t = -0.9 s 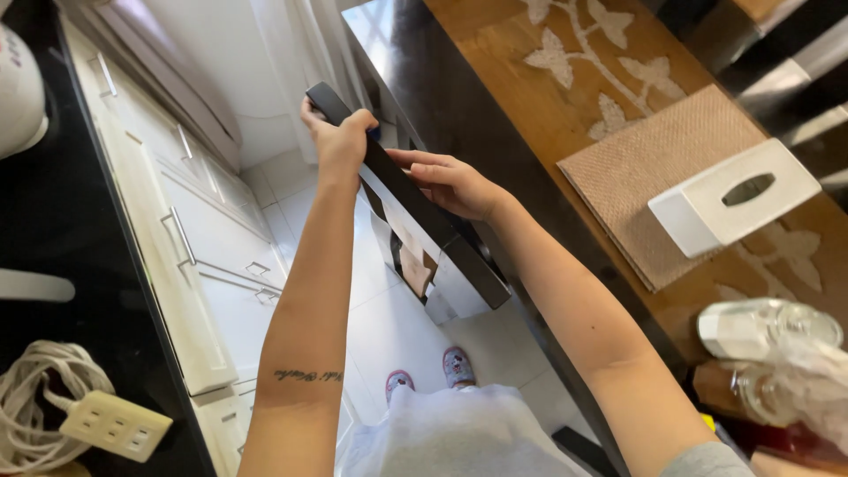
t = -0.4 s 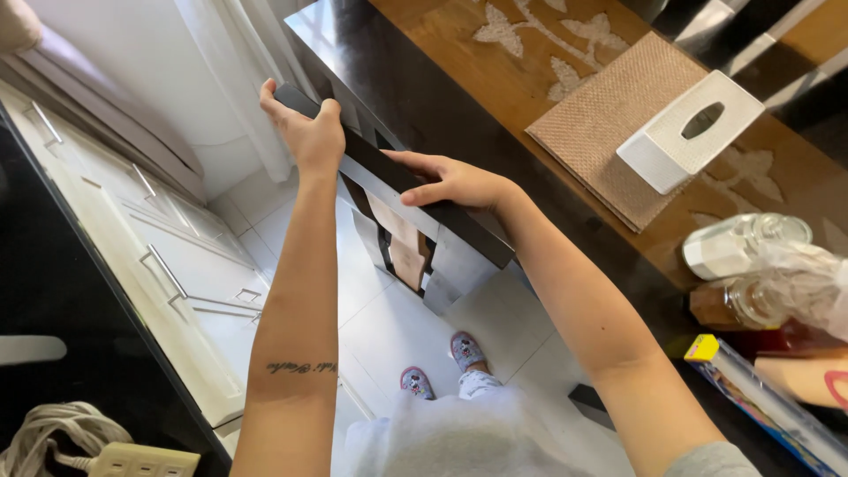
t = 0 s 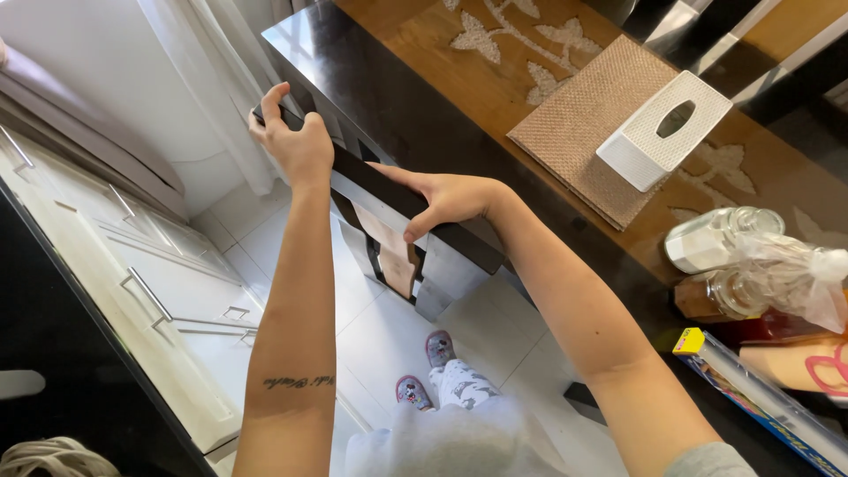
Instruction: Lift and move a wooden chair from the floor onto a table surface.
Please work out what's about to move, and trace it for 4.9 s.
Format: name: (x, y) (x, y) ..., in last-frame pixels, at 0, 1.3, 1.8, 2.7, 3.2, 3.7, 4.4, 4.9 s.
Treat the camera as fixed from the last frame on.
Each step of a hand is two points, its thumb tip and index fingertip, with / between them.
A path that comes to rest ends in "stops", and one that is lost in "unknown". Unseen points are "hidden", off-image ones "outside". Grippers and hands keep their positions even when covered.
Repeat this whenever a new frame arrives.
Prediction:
dark wooden dining chair: (390, 228) (389, 206) (391, 196) (386, 190) (385, 188) (388, 201) (400, 206) (408, 208)
left hand: (308, 122)/(285, 84) (309, 90)/(291, 56) (316, 85)/(297, 49) (312, 77)/(297, 41) (313, 77)/(297, 42) (327, 77)/(269, 40) (394, 110)/(330, 68) (399, 115)/(335, 72)
right hand: (410, 243)/(367, 167) (406, 202)/(369, 131) (406, 192)/(367, 121) (396, 177)/(361, 112) (395, 176)/(357, 109) (392, 181)/(361, 113) (406, 187)/(408, 123) (412, 192)/(412, 129)

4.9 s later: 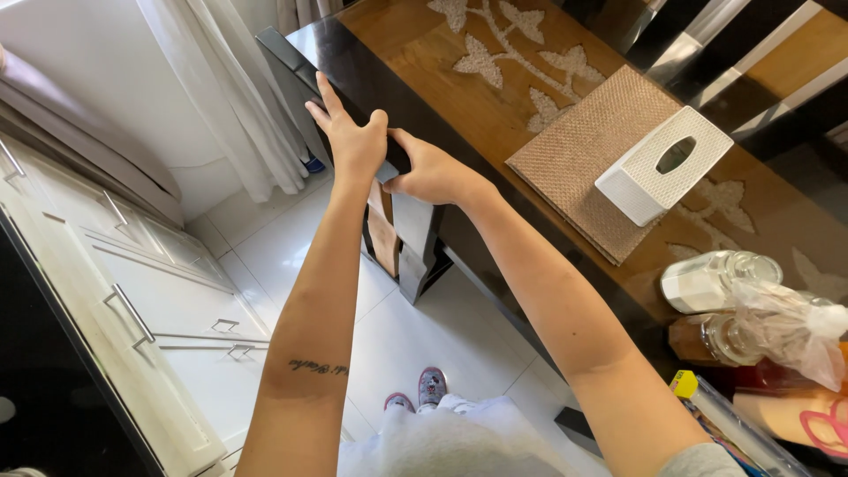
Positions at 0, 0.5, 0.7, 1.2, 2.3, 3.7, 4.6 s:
dark wooden dining chair: (384, 207) (387, 206) (382, 205) (367, 188) (360, 179) (374, 198) (399, 240)
left hand: (376, 116)/(313, 72) (376, 117)/(314, 71) (378, 118)/(316, 73) (368, 106)/(290, 59) (343, 82)/(266, 39) (343, 83)/(275, 72) (437, 194)/(394, 148)
right hand: (386, 191)/(388, 129) (386, 192)/(390, 135) (389, 197)/(400, 142) (396, 197)/(400, 144) (398, 200)/(411, 147) (398, 210)/(400, 158) (460, 265)/(448, 228)

